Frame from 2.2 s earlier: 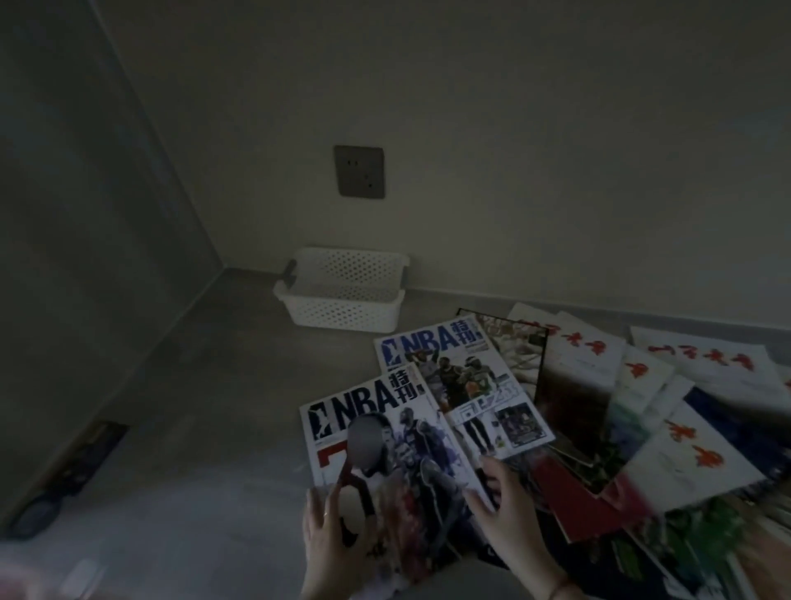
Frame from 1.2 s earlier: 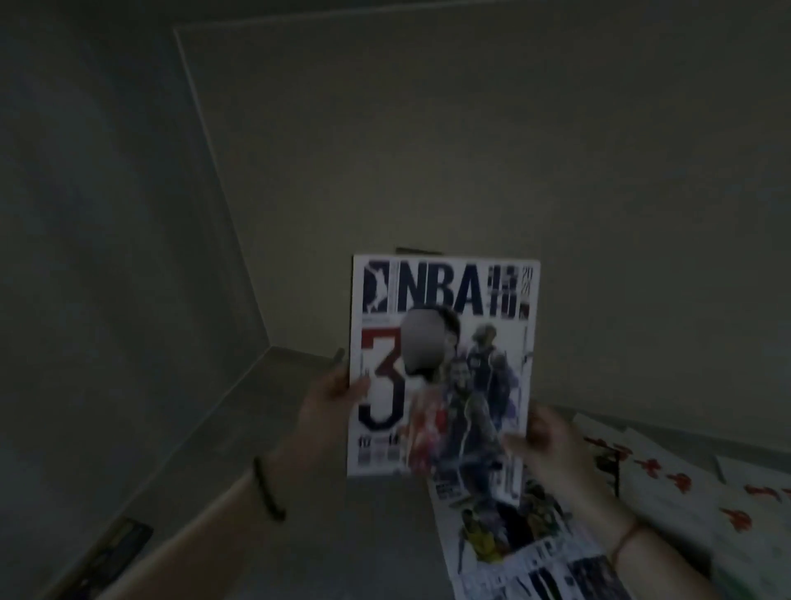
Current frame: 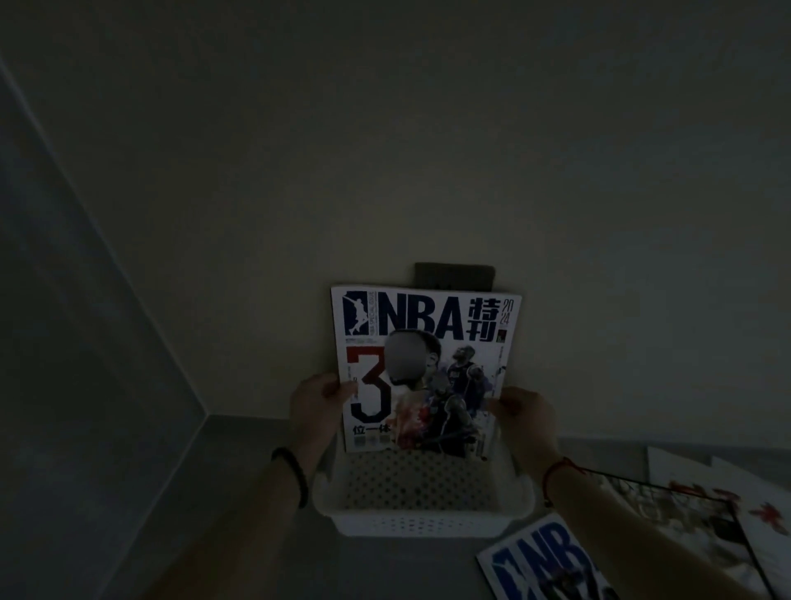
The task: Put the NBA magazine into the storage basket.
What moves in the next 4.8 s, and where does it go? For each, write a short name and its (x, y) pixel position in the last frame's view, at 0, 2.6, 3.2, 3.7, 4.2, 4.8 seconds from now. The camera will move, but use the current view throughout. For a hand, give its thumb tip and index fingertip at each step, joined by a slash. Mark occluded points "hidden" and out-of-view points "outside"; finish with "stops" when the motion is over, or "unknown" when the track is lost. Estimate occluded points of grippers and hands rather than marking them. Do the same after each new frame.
white NBA magazine with large 3: (423, 375) (462, 414) (462, 414) (462, 414) (462, 414) hidden
white NBA magazine with blue title: (556, 581) outside (637, 578) (490, 336) (410, 361) (420, 375)
left hand: (354, 379)/(358, 389) outside outside (411, 414)/(408, 392) (345, 387)/(340, 376) (349, 377)/(338, 370)
right hand: (487, 395)/(490, 420) outside outside (614, 415)/(610, 390) (482, 391)/(479, 380) (489, 389)/(495, 383)

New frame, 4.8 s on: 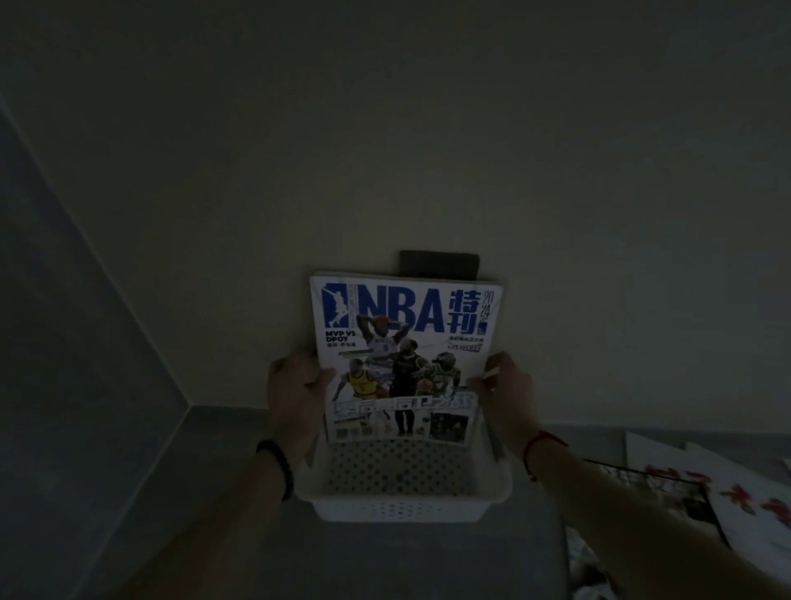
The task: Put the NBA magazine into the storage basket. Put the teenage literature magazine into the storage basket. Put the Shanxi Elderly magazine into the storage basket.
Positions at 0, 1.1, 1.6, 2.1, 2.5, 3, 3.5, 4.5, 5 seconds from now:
white NBA magazine with blue title: (404, 365) (473, 334) stops
teenage literature magazine with girl on cover: (643, 526) (614, 564) (630, 593) (632, 462) (466, 316) (388, 377) (387, 376) (356, 365) (356, 365)
Shanxi Elderly magazine with brown landscape: (729, 526) (729, 526) (729, 526) (729, 526) (729, 526) (729, 526) (729, 526) (696, 566) (676, 570)
left hand: (332, 367)/(320, 360) (624, 564)/(600, 561) (605, 591)/outside (613, 507)/(617, 494) (398, 360)/(396, 382) (330, 392)/(323, 394) (339, 386)/(316, 389) (681, 561)/(719, 593) (650, 586)/(654, 594)
right hand: (472, 378)/(478, 372) outside outside (780, 555)/(768, 549) (568, 356)/(583, 362) (460, 390)/(451, 394) (458, 391)/(454, 386) outside outside

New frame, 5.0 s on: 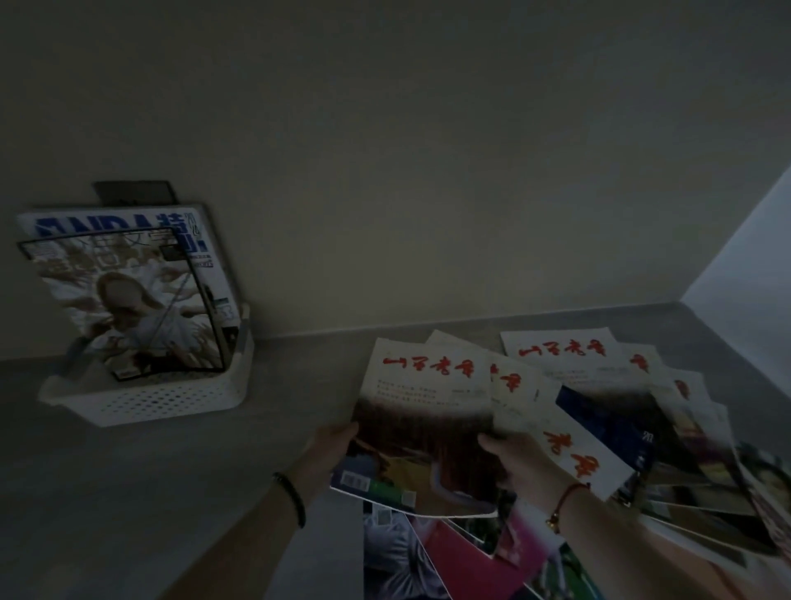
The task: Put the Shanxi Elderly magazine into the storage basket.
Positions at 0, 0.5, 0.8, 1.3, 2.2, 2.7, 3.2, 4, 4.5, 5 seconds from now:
Shanxi Elderly magazine with brown landscape: (424, 424) (393, 328) (263, 254) (187, 292) (195, 304) (143, 296) (143, 296) (143, 296) (143, 296) hidden
Shanxi Elderly magazine with green landscape: (507, 408) (507, 408) (507, 408) (507, 408) (507, 408) (507, 408) (448, 423) (411, 408) (100, 245) (97, 278)
left hand: (355, 425)/(363, 431) (294, 352)/(299, 345) (117, 296)/(124, 284) (39, 297)/(47, 308) (74, 300)/(50, 307) (311, 386)/(312, 376) (381, 404)/(386, 411) (354, 422)/(345, 386) (77, 275)/(102, 270) (75, 310)/(81, 309)
right hand: (471, 438)/(473, 434) (416, 384)/(422, 366) (274, 290)/(279, 274) (185, 282)/(189, 275) (246, 320)/(251, 313) (418, 413)/(419, 411) (511, 460)/(506, 450) (474, 425)/(475, 421) (260, 278)/(247, 287) (200, 285)/(192, 289)

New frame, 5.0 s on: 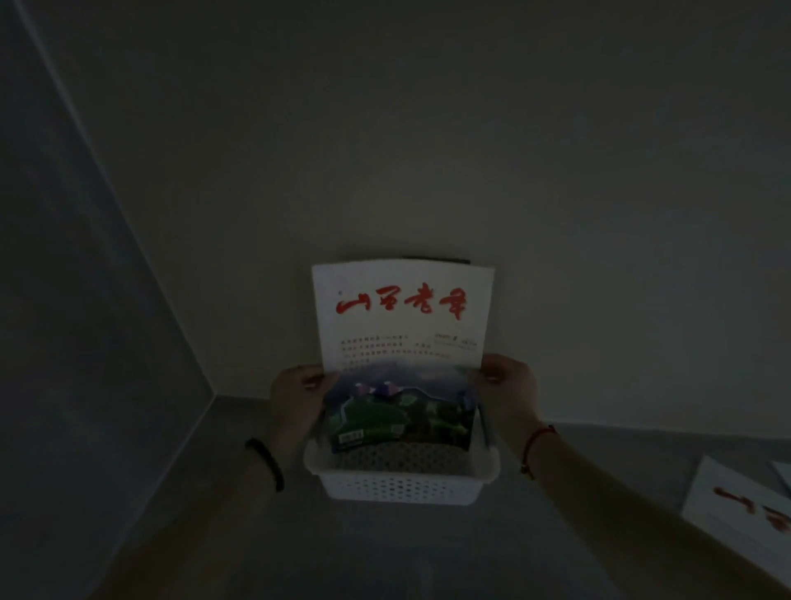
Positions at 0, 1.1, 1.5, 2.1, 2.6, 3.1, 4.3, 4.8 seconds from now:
Shanxi Elderly magazine with green landscape: (403, 359) (392, 371) (392, 371) (392, 371) (392, 371) (392, 371) hidden hidden
Shanxi Elderly magazine with green landscape: (735, 532) (735, 532) (696, 580) outside (632, 487) (446, 318) (401, 377) (407, 373)
left hand: (339, 375)/(337, 372) (506, 475)/(495, 484) (696, 575)/(655, 544) (710, 598)/outside (665, 527)/(696, 514) (391, 360)/(398, 353) (332, 384)/(323, 391) (354, 338)/(358, 332)
right hand: (467, 367)/(462, 372) (615, 554)/(605, 538) outside outside outside (572, 351)/(558, 354) (458, 384)/(462, 396) (447, 360)/(468, 344)

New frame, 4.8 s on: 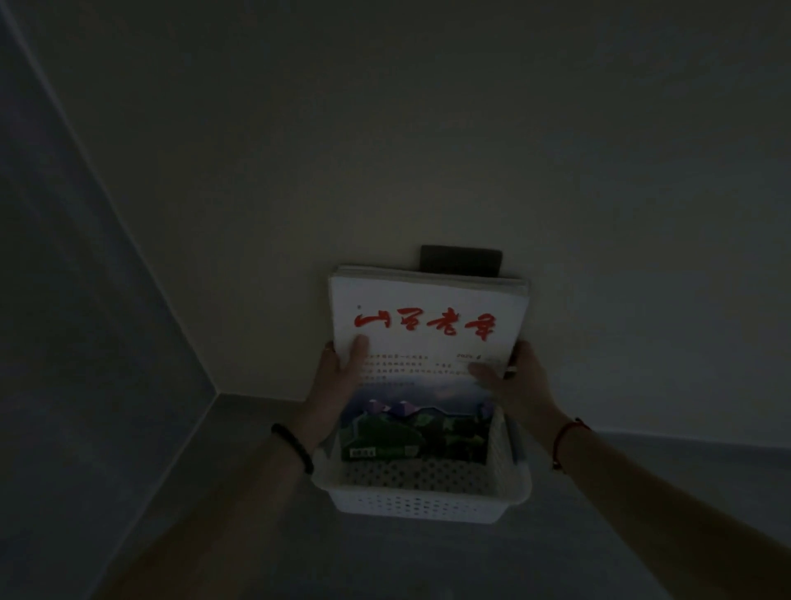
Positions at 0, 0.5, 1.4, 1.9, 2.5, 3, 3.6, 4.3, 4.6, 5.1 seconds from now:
Shanxi Elderly magazine with green landscape: (421, 371) (427, 366) (362, 338) (362, 338) (362, 338) (362, 338) hidden hidden hidden hidden
Shanxi Elderly magazine with pink cover: outside outside outside outside outside (593, 396) (423, 345) (414, 370) stops
left hand: (366, 338)/(370, 332) (369, 336)/(364, 330) outside outside outside (478, 445)/(468, 417) (345, 365)/(341, 358) (384, 399)/(375, 404) (573, 511)/(571, 499) outside
right hand: (470, 363)/(492, 345) (474, 364)/(494, 336) outside outside outside (723, 430)/(690, 404) (497, 366)/(499, 383) (525, 418)/(534, 414) (739, 592)/(748, 593) outside

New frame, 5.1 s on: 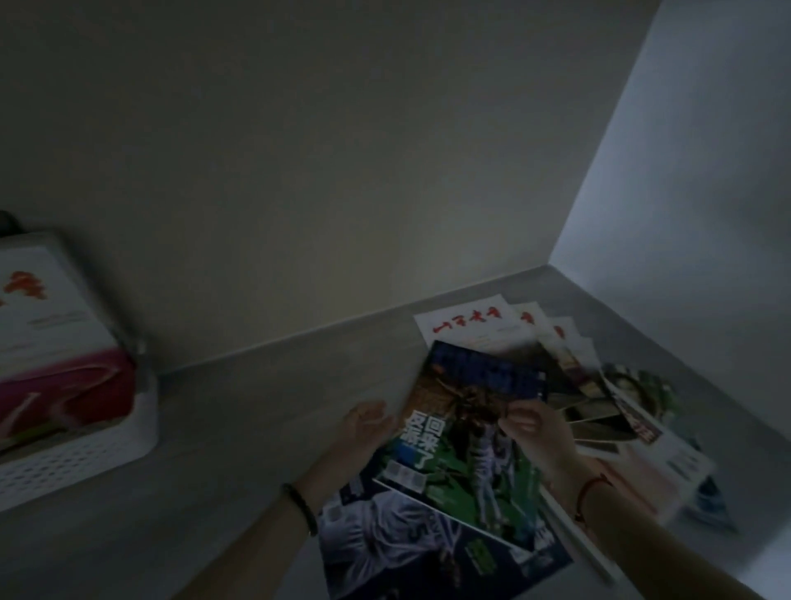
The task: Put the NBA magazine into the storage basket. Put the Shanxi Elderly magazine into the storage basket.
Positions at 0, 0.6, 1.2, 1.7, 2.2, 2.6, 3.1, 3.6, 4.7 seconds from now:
dark NBA magazine with green court: (467, 439) (466, 444) (349, 342) outside outside (13, 353) (18, 353) outside outside
Shanxi Elderly magazine with brown landscape: (488, 346) (488, 346) (488, 346) (488, 346) (488, 346) (488, 346) (488, 346) (488, 346) (499, 363)
left hand: (383, 422)/(380, 410) (412, 405)/(405, 405) (266, 379)/(261, 373) outside outside outside outside (34, 413)/(31, 381) (475, 378)/(463, 378)
right hand: (498, 421)/(504, 412) (527, 425)/(531, 422) (410, 326)/(414, 318) (80, 259)/(80, 253) (37, 289)/(23, 284) (105, 331)/(118, 318) (96, 323)/(104, 310) (264, 410)/(260, 381) (524, 411)/(526, 380)

